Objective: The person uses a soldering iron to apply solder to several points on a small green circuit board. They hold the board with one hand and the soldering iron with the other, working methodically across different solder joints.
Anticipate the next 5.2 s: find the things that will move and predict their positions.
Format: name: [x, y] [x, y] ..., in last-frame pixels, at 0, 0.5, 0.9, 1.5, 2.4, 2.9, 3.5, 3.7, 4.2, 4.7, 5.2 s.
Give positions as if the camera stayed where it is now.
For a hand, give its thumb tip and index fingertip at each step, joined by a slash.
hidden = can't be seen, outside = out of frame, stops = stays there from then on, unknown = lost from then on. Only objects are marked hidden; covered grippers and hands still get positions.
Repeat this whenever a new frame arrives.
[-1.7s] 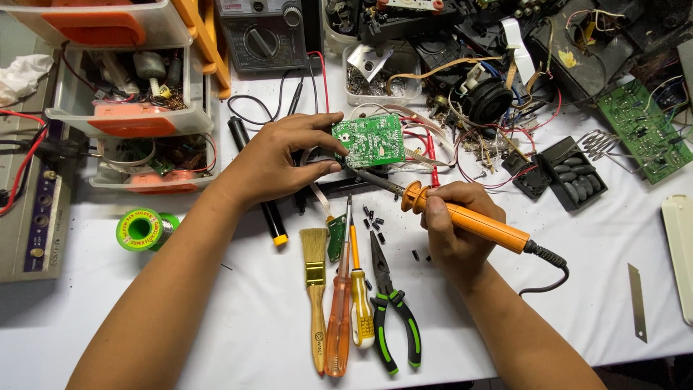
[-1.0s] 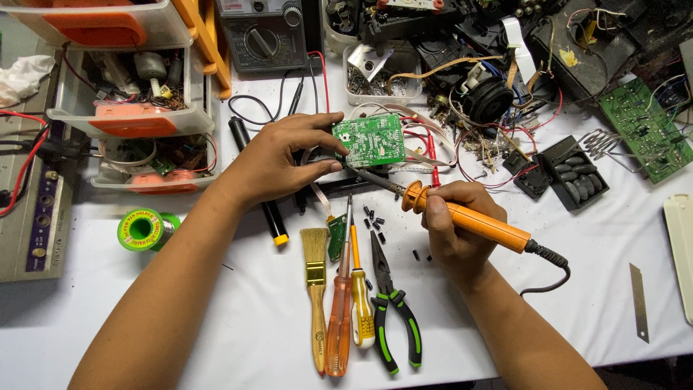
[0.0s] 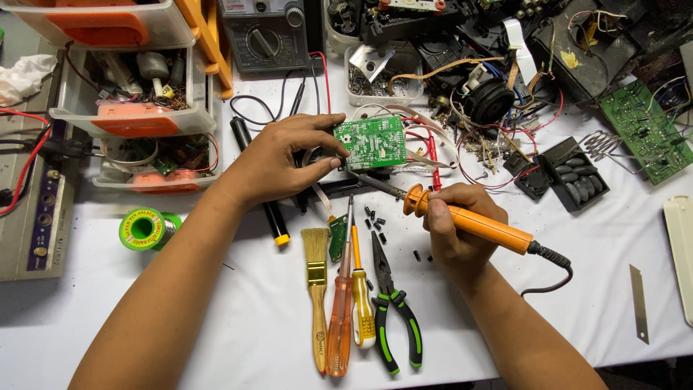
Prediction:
orange soldering iron: [448, 212] [458, 210] [459, 210] [457, 204] [456, 200] [460, 200] [460, 202] [456, 201] [456, 200] [468, 199] [498, 194]
right hand: [443, 203]/[437, 199] [452, 199]/[447, 197] [455, 200]/[450, 196] [450, 193]/[443, 191] [451, 187]/[443, 187] [455, 188]/[448, 188] [456, 190]/[449, 191] [453, 191]/[446, 188] [452, 191]/[445, 189] [462, 186]/[454, 185] [492, 179]/[485, 182]

